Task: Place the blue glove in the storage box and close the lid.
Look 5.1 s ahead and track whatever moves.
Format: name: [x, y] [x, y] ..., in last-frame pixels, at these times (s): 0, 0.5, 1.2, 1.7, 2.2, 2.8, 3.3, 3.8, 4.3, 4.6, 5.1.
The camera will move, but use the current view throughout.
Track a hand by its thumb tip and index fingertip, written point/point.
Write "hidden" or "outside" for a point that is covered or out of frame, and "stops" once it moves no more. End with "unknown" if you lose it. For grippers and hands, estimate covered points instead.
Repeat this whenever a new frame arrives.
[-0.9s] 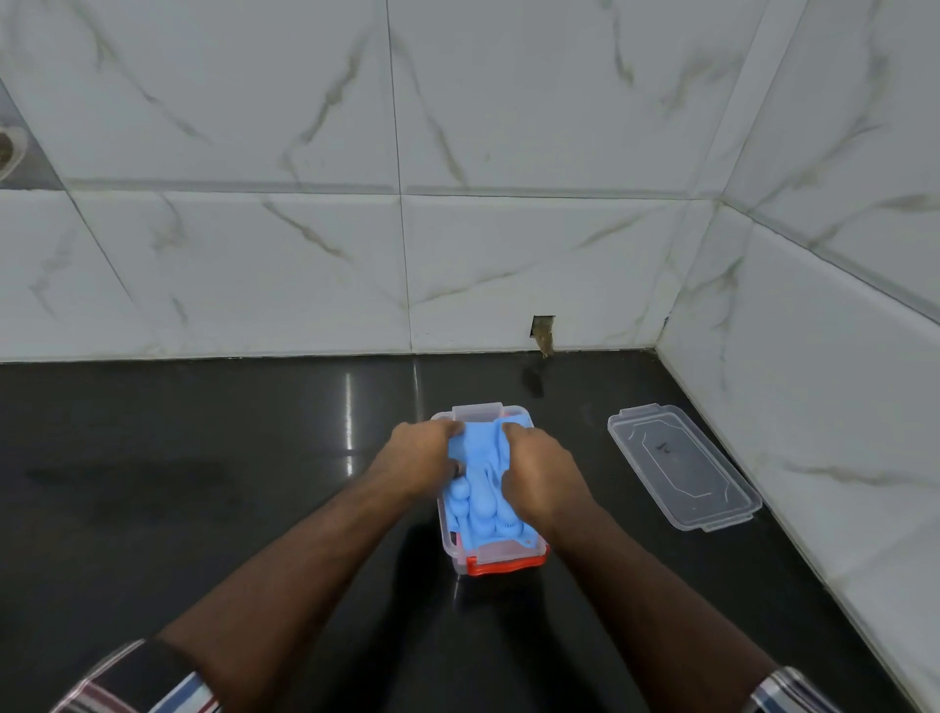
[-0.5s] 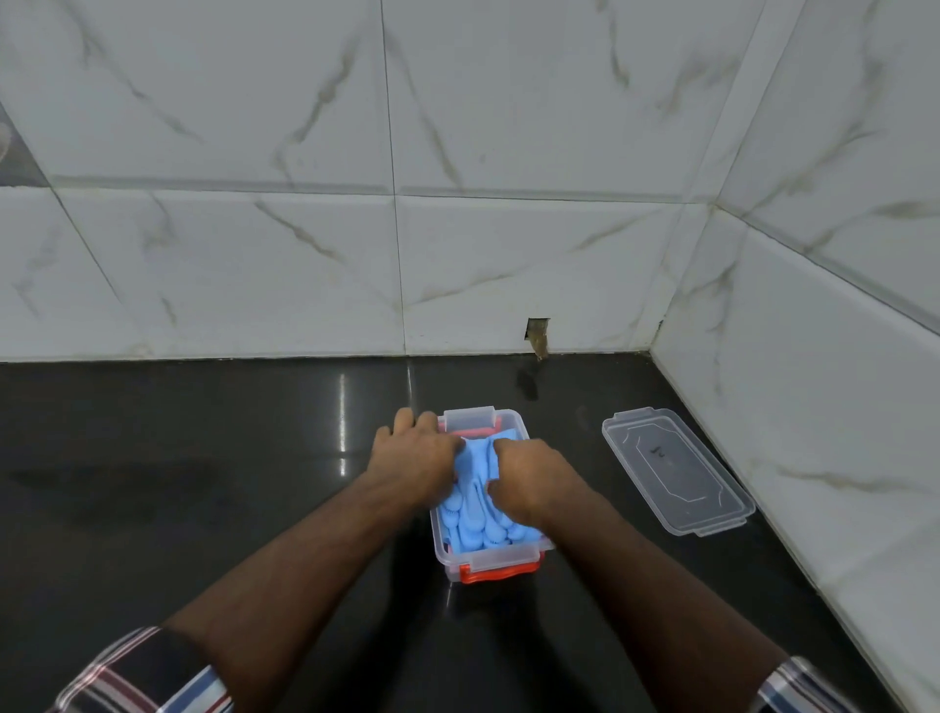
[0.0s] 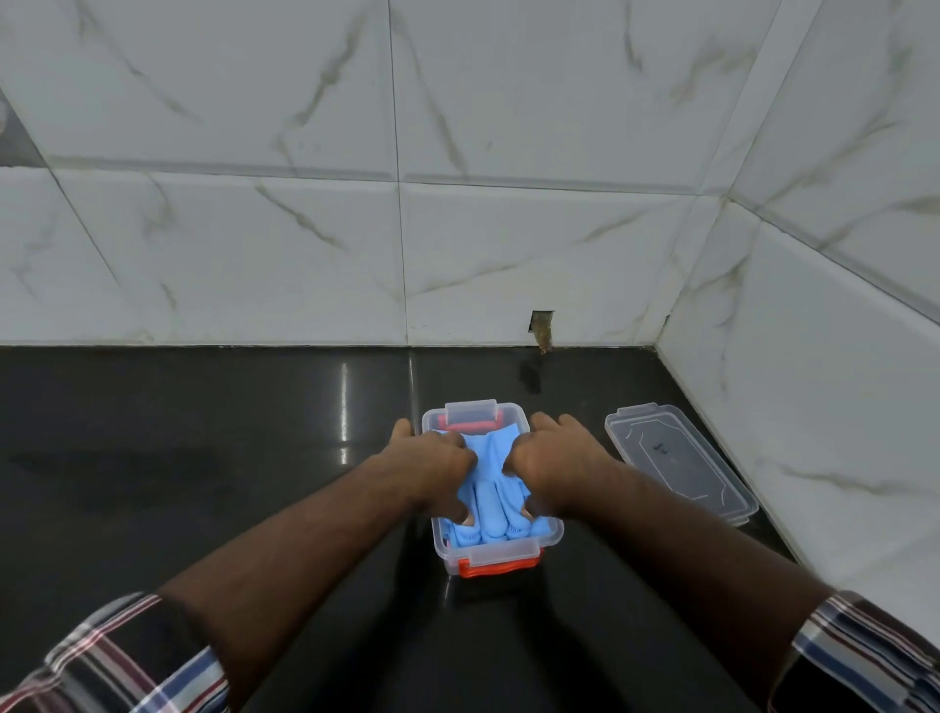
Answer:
clear plastic lid: [680, 462] [680, 462] [680, 462] [680, 462] [664, 474] [645, 470] [593, 422] [504, 453] [485, 483] stops
left hand: [470, 516]/[467, 468] [478, 519]/[465, 473] [454, 495]/[461, 468] [606, 474]/[611, 444] [629, 496]/[609, 478] [627, 492]/[607, 488] [562, 398]/[564, 400] [441, 420]/[443, 406] [439, 433]/[429, 427] [432, 443]/[427, 419] [434, 443]/[425, 411]
right hand: [514, 503]/[507, 465] [514, 496]/[507, 467] [486, 507]/[481, 481] [618, 469]/[616, 474] [642, 509]/[627, 498] [687, 465]/[695, 469] [612, 419]/[608, 404] [550, 436]/[547, 421] [535, 449]/[524, 425] [533, 440]/[529, 427] [535, 443]/[532, 428]

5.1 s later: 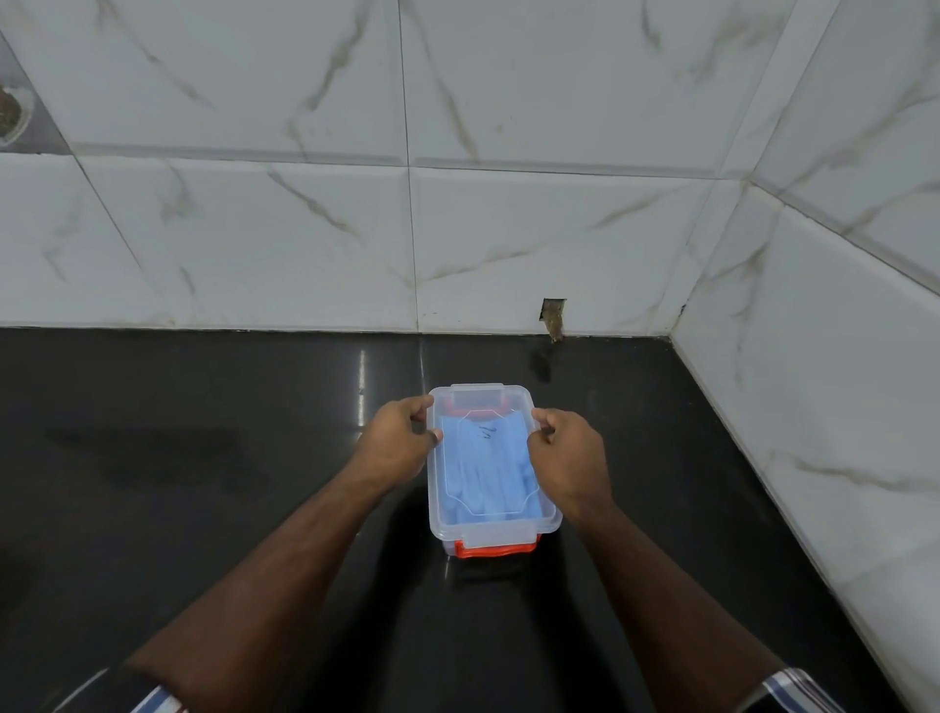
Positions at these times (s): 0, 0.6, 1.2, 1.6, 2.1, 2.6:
blue rubber glove: [488, 468] [488, 468] [479, 442] [449, 441] stops
clear plastic lid: [491, 462] [489, 460] [482, 448] [451, 435] [452, 436] [445, 441]
clear storage box with red latches: [491, 475] [491, 475] [482, 463] [450, 456] stops
left hand: [438, 428]/[431, 396] [437, 432]/[429, 394] [382, 439]/[432, 418] [376, 436]/[405, 417] [383, 457]/[385, 403] [413, 479]/[409, 388]
right hand: [539, 430]/[537, 416] [532, 425]/[535, 409] [421, 475]/[435, 457] [511, 445]/[501, 416] [520, 451]/[516, 404] [467, 476]/[467, 405]

